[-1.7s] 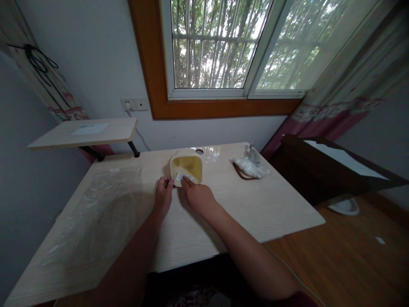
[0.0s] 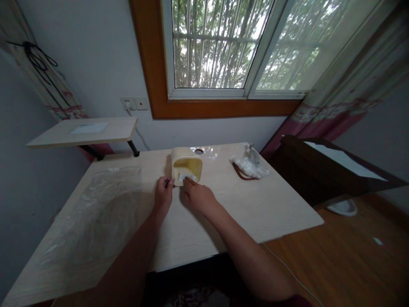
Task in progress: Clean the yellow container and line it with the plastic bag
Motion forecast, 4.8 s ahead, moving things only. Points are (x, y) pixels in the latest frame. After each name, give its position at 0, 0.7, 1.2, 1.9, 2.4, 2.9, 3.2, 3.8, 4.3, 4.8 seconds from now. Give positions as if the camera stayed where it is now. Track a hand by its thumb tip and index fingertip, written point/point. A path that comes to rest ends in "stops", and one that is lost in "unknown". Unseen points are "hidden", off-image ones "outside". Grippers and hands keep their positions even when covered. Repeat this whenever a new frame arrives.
small white wipe: (185, 177) (185, 178) (187, 177) (181, 180) (188, 177) (185, 177) (180, 177) (177, 178) (186, 175) (179, 179)
right hand: (186, 193)/(184, 180) (186, 195)/(185, 180) (188, 195)/(186, 180) (182, 197)/(180, 181) (190, 192)/(187, 178) (192, 186)/(184, 178) (189, 188)/(180, 178) (188, 188)/(178, 178) (190, 186)/(186, 177) (185, 190)/(181, 180)

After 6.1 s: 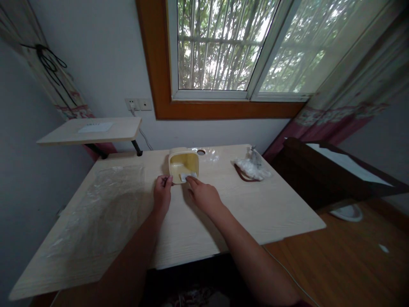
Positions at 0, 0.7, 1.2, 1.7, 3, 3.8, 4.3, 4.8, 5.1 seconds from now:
right hand: (190, 191)/(187, 178) (191, 189)/(188, 178) (186, 186)/(181, 179) (187, 181)/(184, 177) (192, 183)/(187, 178) (189, 183)/(185, 178) (187, 184)/(182, 177) (183, 187)/(180, 176) (183, 187)/(179, 177)

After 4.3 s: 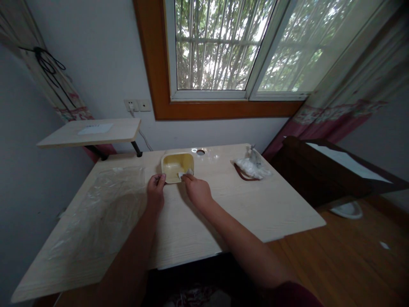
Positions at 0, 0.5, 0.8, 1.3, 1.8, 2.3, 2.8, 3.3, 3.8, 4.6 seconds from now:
small white wipe: (184, 174) (179, 175) (179, 176) (184, 176) (174, 180) (175, 180) (172, 171) (170, 170) (174, 170) (171, 179)
right hand: (187, 184)/(182, 178) (184, 187)/(180, 176) (183, 187)/(179, 177) (187, 188)/(183, 179) (179, 194)/(174, 181) (183, 191)/(177, 182) (173, 180)/(174, 179) (173, 174)/(174, 173) (178, 172)/(180, 172) (175, 183)/(172, 180)

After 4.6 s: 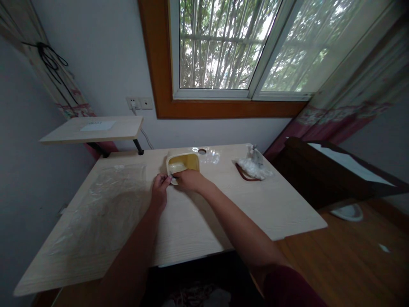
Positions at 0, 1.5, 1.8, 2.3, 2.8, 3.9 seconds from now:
small white wipe: (173, 177) (221, 175) (237, 163) (228, 172) (229, 171) (231, 169)
left hand: (170, 177)/(168, 179) (169, 176)/(167, 179) (169, 176)/(168, 178) (168, 176)/(166, 179) (167, 175)/(166, 177) (166, 159)/(163, 163)
right hand: (177, 181)/(174, 178) (227, 177)/(225, 175) (242, 168)/(241, 163) (231, 176)/(230, 171) (230, 178)/(227, 173) (229, 178)/(226, 173)

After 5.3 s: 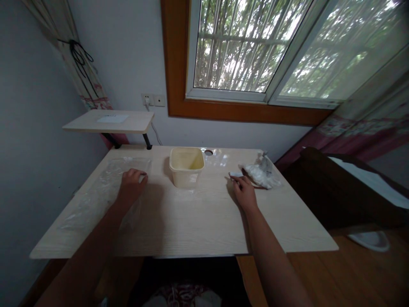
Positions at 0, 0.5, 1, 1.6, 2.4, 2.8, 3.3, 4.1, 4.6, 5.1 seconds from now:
empty clear plastic bag: (110, 194) (110, 194) (110, 194) (122, 194) (126, 194) (129, 196) (133, 199) (132, 189) (129, 174) (150, 161)
left hand: (147, 177)/(147, 177) (148, 182)/(146, 182) (146, 181)/(146, 183) (136, 169)/(137, 168) (158, 195)/(160, 197) (152, 175)/(154, 172) (154, 166)/(157, 167) (135, 159)/(133, 156) (114, 149)/(111, 150) (132, 144)/(132, 143)
right hand: (234, 182)/(231, 177) (234, 182)/(231, 177) (234, 182)/(231, 177) (233, 182)/(230, 177) (233, 182)/(230, 178) (233, 182)/(230, 177) (233, 182)/(230, 177) (233, 183)/(230, 177) (230, 176)/(225, 170) (186, 163)/(189, 136)

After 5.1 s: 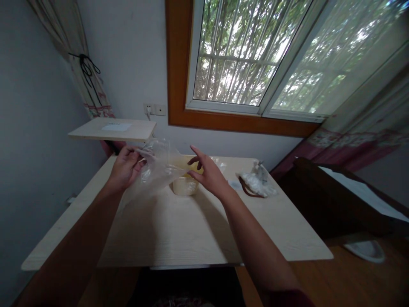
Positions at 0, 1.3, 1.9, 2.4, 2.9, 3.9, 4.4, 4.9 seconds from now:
empty clear plastic bag: (155, 169) (193, 167) (200, 161) (210, 160) (194, 165) (188, 159) (185, 160) (189, 162)
left hand: (138, 152)/(137, 151) (169, 172)/(170, 155) (171, 154)/(172, 154) (191, 168)/(196, 169) (175, 151)/(179, 144) (163, 151)/(165, 152) (163, 154)/(169, 151) (182, 161)/(180, 149)
right hand: (188, 171)/(191, 146) (216, 154)/(217, 158) (227, 157)/(231, 158) (223, 146)/(225, 142) (193, 156)/(189, 153) (210, 158)/(208, 158) (203, 168)/(202, 162) (207, 164)/(203, 164)

